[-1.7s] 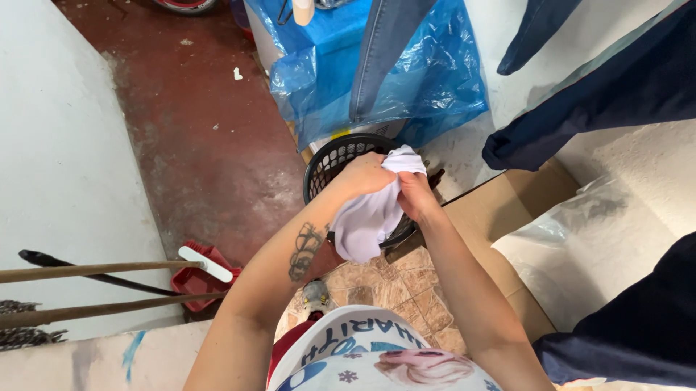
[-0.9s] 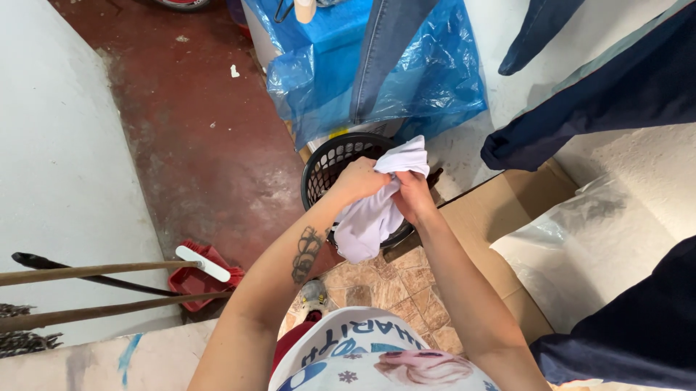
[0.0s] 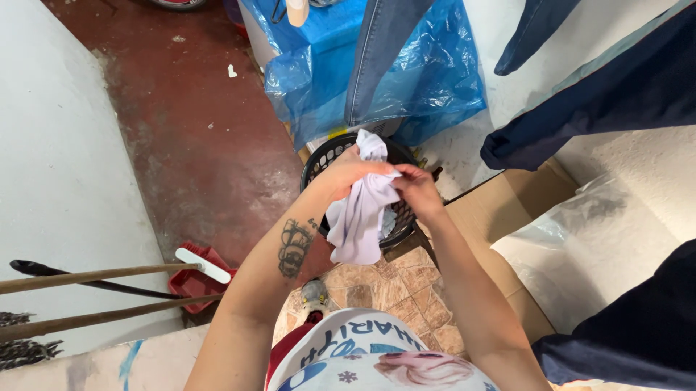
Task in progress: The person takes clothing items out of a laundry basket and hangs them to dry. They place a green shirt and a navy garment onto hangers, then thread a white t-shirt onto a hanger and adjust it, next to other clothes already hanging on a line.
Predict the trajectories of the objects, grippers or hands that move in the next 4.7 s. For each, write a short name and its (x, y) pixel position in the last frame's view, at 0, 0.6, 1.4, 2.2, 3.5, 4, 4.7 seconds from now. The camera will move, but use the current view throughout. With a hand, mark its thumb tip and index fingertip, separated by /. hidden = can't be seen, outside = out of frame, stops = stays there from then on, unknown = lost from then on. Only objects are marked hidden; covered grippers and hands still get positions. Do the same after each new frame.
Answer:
white t-shirt: (363, 209) (369, 213) (384, 207) (381, 206) (347, 159) (278, 105) (262, 99)
left hand: (389, 168)/(382, 151) (384, 187)/(378, 172) (387, 158)/(394, 163) (387, 155)/(390, 166) (331, 148)/(329, 139) (239, 73)/(246, 72) (244, 39)/(250, 44)
right hand: (390, 180)/(386, 171) (413, 164)/(407, 171) (429, 151)/(429, 150) (433, 147)/(433, 148) (351, 83)/(349, 76) (310, 30)/(307, 34) (320, 53)/(320, 56)

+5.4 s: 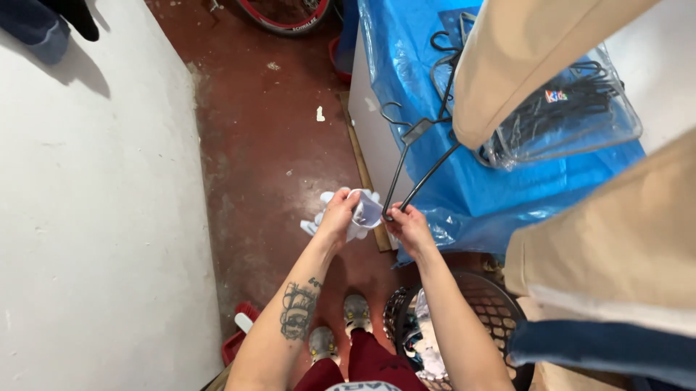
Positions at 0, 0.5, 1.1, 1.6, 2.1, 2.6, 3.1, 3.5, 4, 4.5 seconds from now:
white t-shirt: (357, 215) (356, 273) (406, 302) outside outside outside outside outside outside outside
black plastic hanger: (424, 139) (386, 210) (437, 267) outside outside outside outside outside outside outside
left hand: (358, 191)/(360, 195) (376, 213)/(379, 223) (429, 262)/(429, 265) (481, 377)/(476, 361) outside/(498, 373) outside outside outside outside outside
right hand: (393, 208)/(393, 206) (393, 279)/(381, 267) (439, 320)/(427, 299) (587, 377)/(574, 348) (527, 379)/(508, 380) outside/(497, 386) outside outside outside outside

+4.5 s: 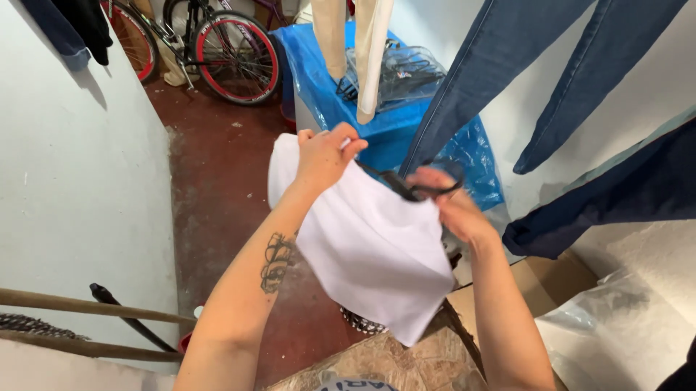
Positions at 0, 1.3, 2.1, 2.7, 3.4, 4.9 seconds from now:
white t-shirt: (370, 244) (368, 204) (361, 226) (382, 224) (345, 208) (333, 179)
black plastic hanger: (400, 185) (382, 132) (399, 143) (399, 150) (343, 116) (298, 91)
left hand: (366, 142)/(353, 142) (324, 105)/(306, 112) (256, 148)/(257, 129) (355, 152)/(331, 167) (297, 121)/(281, 131) (315, 124)/(305, 105)
right hand: (439, 195)/(420, 170) (439, 176)/(443, 167) (451, 178)/(450, 183) (466, 163)/(465, 173) (396, 144)/(397, 153) (353, 148)/(340, 133)

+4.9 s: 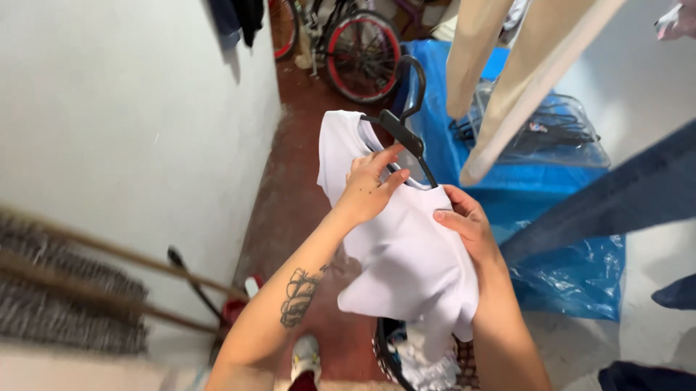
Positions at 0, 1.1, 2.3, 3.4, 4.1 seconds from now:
white t-shirt: (402, 239) outside outside outside outside
black plastic hanger: (401, 133) (395, 371) outside outside outside
left hand: (406, 174)/(403, 148) outside outside unknown
right hand: (438, 215)/(430, 190) outside outside unknown

